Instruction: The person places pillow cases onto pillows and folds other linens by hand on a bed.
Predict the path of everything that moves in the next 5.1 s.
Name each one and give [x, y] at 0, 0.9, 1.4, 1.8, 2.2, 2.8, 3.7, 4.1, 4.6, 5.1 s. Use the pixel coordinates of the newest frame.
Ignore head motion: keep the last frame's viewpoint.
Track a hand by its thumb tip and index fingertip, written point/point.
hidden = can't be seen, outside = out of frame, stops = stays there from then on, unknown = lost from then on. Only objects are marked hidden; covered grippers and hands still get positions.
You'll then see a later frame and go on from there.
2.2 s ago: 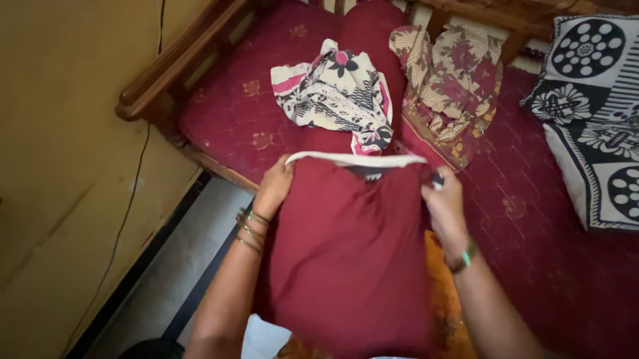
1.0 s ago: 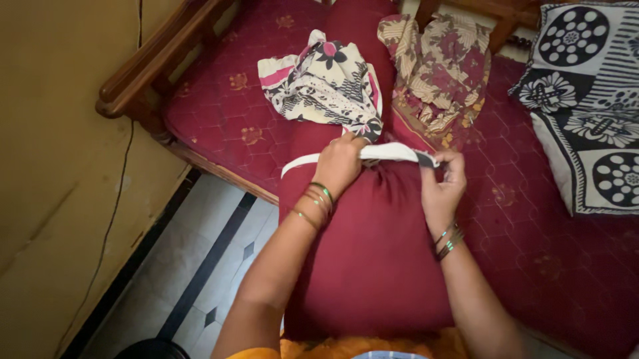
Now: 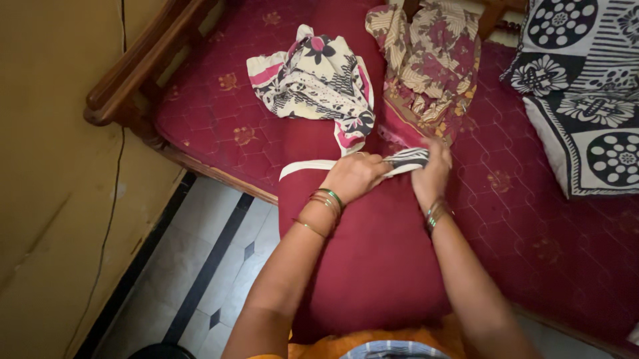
square maroon pillow: [369, 251] [361, 247] [363, 247] [366, 251] [371, 248] [395, 269] [379, 263] [363, 256] [359, 257] [372, 269]
black and cream patterned pillowcase with plain back: [384, 165] [350, 162] [353, 162] [355, 164] [366, 159] [362, 204] [355, 190] [344, 180] [343, 181] [369, 191]
left hand: [384, 173]/[383, 170] [275, 174]/[277, 173] [277, 180]/[281, 179] [285, 183]/[286, 175] [306, 182]/[304, 177] [361, 269]/[372, 263] [346, 233]/[351, 229] [283, 195]/[283, 183] [283, 206]/[278, 201] [284, 200]/[283, 178]
right hand: [417, 159]/[423, 140] [416, 184]/[427, 180] [414, 186]/[413, 179] [413, 188]/[403, 184] [437, 178]/[421, 174] [433, 178]/[416, 171] [417, 178]/[407, 179] [411, 187]/[401, 180] [415, 182]/[412, 174] [451, 176]/[421, 170]

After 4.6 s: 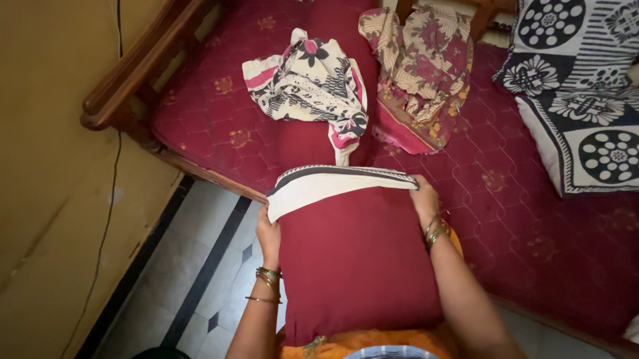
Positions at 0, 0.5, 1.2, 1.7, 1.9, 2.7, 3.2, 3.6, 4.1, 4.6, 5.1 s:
square maroon pillow: [356, 259] [368, 271] [355, 267] [365, 261] [360, 261] [370, 276] [366, 262] [318, 224] [350, 211] [351, 238] [348, 237]
black and cream patterned pillowcase with plain back: [339, 183] [364, 193] [338, 192] [352, 181] [340, 182] [339, 202] [332, 197] [294, 164] [366, 55] [343, 161] [344, 159]
left hand: [280, 209]/[275, 204] [280, 203]/[279, 181] [278, 238]/[267, 221] [309, 211]/[294, 189] [340, 212]/[331, 185] [360, 260]/[370, 251] [320, 238]/[328, 229] [289, 219]/[286, 203] [332, 236]/[339, 215] [295, 200]/[295, 190] [304, 184]/[302, 179]
right hand: [411, 184]/[408, 176] [445, 178]/[416, 172] [414, 185]/[415, 177] [421, 186]/[421, 187] [401, 190]/[405, 192] [402, 189]/[397, 180] [400, 210]/[393, 211] [358, 214]/[351, 199] [350, 235]/[329, 176] [336, 227]/[332, 198] [325, 228]/[322, 199]

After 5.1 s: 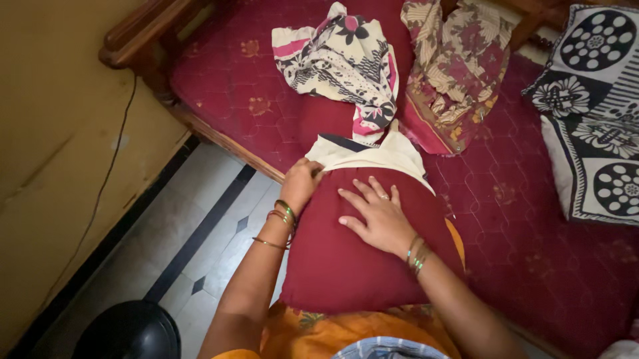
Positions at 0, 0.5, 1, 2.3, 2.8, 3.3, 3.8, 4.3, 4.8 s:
square maroon pillow: [361, 234] [363, 245] [362, 244] [371, 223] [366, 209] [361, 210] [326, 214] [321, 216] [320, 217]
black and cream patterned pillowcase with plain back: [367, 155] [359, 163] [356, 161] [377, 151] [373, 144] [366, 140] [353, 145] [354, 150] [355, 152]
left hand: [323, 173]/[321, 168] [326, 203]/[324, 191] [329, 201]/[335, 190] [306, 189]/[307, 180] [304, 178]/[308, 171] [359, 178]/[354, 162] [377, 178]/[382, 170] [388, 193]/[395, 188] [391, 201]/[399, 194]
right hand: [342, 222]/[342, 191] [339, 214]/[338, 193] [350, 190]/[351, 171] [460, 145]/[464, 132] [439, 150]/[436, 141] [432, 151]/[426, 150] [394, 180]/[395, 183] [401, 214]/[399, 210] [407, 207]/[406, 200]

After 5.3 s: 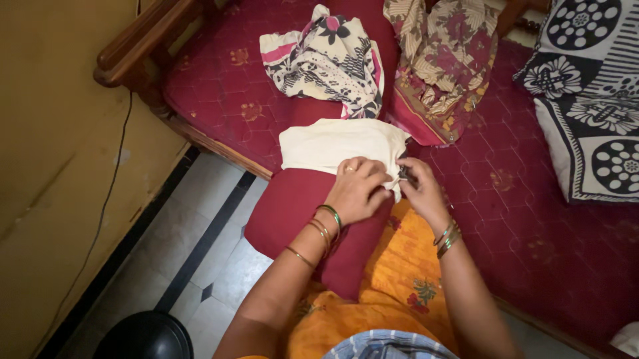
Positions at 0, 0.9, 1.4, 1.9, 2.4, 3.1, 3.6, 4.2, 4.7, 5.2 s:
square maroon pillow: [315, 211] [309, 208] [321, 206] [319, 205] [337, 214] [373, 231] [381, 260] [371, 263] [342, 234] [335, 192]
black and cream patterned pillowcase with plain back: [342, 145] [345, 146] [376, 163] [385, 166] [389, 164] [380, 154] [409, 169] [361, 191] [338, 118] [347, 120]
left hand: [386, 197]/[389, 179] [359, 180]/[370, 165] [380, 229]/[400, 198] [398, 215]/[412, 198] [307, 147]/[305, 142] [346, 185]/[339, 169] [359, 175]/[354, 168] [343, 224]/[335, 199] [398, 224]/[401, 214] [402, 171]/[405, 163]
right hand: [401, 182]/[400, 161] [382, 223]/[386, 224] [444, 150]/[422, 147] [491, 165]/[502, 157] [374, 201]/[380, 178] [393, 186]/[398, 165] [369, 220]/[385, 195] [380, 322]/[345, 252] [394, 254]/[418, 212] [402, 200]/[406, 176]

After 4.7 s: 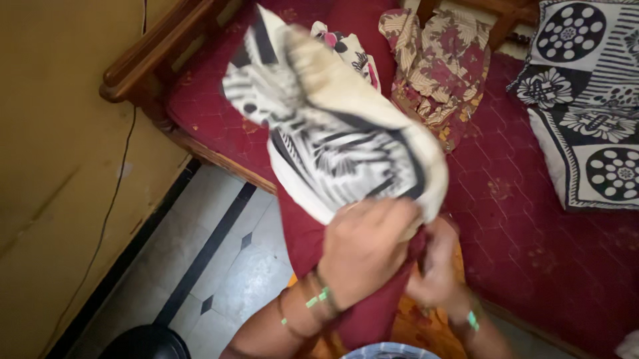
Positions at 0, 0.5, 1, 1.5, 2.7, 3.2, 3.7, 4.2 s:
square maroon pillow: [344, 244] [336, 206] [353, 213] [356, 216] [365, 204] [374, 198] [385, 200] [400, 193]
black and cream patterned pillowcase with plain back: [339, 135] [347, 136] [350, 139] [352, 136] [391, 144] [384, 142] [400, 141] [416, 145]
left hand: [398, 233]/[400, 223] [401, 185]/[404, 177] [340, 155]/[336, 153] [362, 166]/[360, 162] [397, 188]/[413, 173] [314, 148]/[315, 134] [295, 170]/[305, 171] [368, 161]/[350, 146]
right hand: [396, 265]/[417, 222] [402, 213]/[406, 189] [403, 216]/[404, 191] [391, 231]/[407, 200] [411, 216]/[425, 186] [419, 215]/[433, 184] [436, 225]/[449, 203] [447, 195]/[448, 180]

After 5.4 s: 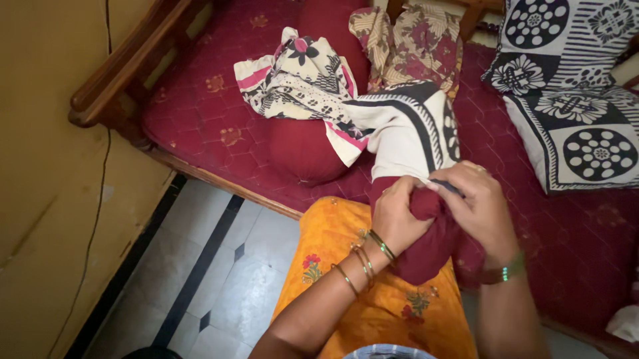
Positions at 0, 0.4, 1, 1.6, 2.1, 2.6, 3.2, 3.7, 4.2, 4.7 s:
square maroon pillow: [427, 219] [415, 219] [413, 221] [426, 219] [410, 225] [394, 228] [432, 227] [385, 206] [379, 216] [402, 199]
black and cream patterned pillowcase with plain back: [414, 130] [429, 134] [430, 136] [439, 136] [437, 144] [423, 152] [399, 152] [342, 145] [349, 155] [345, 144]
left hand: [434, 213]/[422, 183] [399, 184]/[398, 163] [393, 179]/[398, 169] [405, 183]/[413, 169] [387, 180]/[394, 167] [369, 176]/[375, 165] [386, 190]/[396, 177] [330, 188]/[330, 179] [309, 207]/[304, 195] [365, 179]/[367, 164]
right hand: [436, 185]/[437, 177] [445, 194]/[448, 190] [441, 194]/[443, 191] [465, 191]/[466, 190] [433, 206]/[435, 205] [414, 217]/[417, 212] [469, 193]/[456, 186] [450, 203]/[464, 185] [383, 280]/[345, 241] [436, 217]/[453, 183]

